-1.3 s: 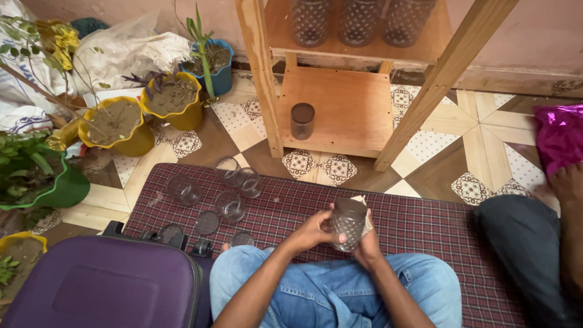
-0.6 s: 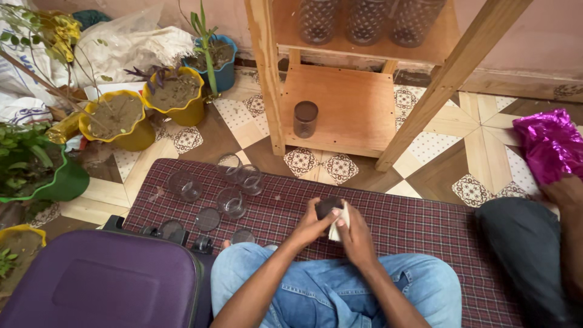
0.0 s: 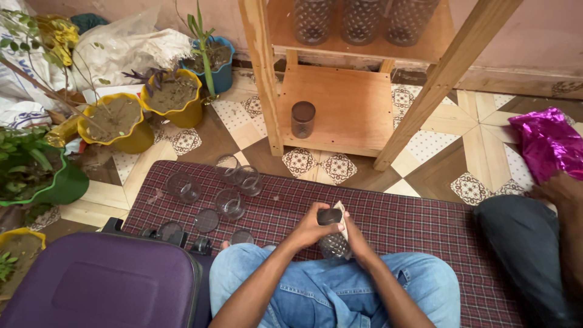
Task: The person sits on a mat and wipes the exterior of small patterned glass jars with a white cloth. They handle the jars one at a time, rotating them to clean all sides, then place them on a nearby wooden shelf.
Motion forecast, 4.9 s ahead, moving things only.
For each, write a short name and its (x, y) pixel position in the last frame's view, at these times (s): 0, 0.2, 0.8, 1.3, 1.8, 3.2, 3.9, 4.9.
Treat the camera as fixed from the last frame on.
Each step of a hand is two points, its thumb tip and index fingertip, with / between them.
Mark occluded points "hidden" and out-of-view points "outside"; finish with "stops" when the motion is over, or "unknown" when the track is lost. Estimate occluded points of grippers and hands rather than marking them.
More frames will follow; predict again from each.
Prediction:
small patterned glass jar with dark lid: (332, 233) (335, 236) (339, 218) (337, 214) (340, 213) (324, 170) (344, 119) (334, 125)
white cloth: (343, 221) (348, 228) (350, 237) (346, 233) (349, 228) (335, 232) (329, 232) (326, 240)
left hand: (341, 228)/(328, 208) (343, 231)/(337, 211) (340, 219)/(329, 192) (347, 229)/(331, 190) (349, 228)/(336, 190) (335, 176)/(307, 153) (350, 127)/(343, 110) (274, 172)/(269, 173)
right hand: (348, 215)/(332, 218) (347, 214)/(329, 218) (354, 211)/(333, 213) (356, 212)/(339, 211) (352, 211)/(342, 210) (334, 229)/(335, 223) (329, 229)/(329, 224) (326, 239)/(325, 231)

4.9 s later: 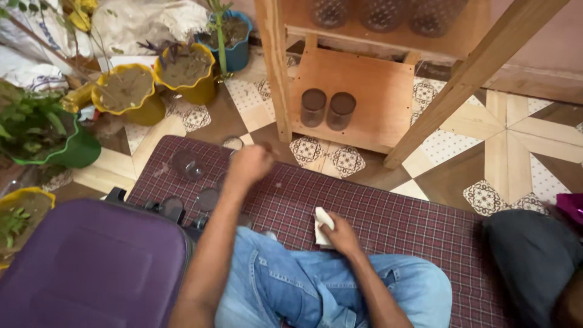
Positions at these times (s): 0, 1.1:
left hand: (275, 153)/(270, 154) (232, 208)/(214, 181)

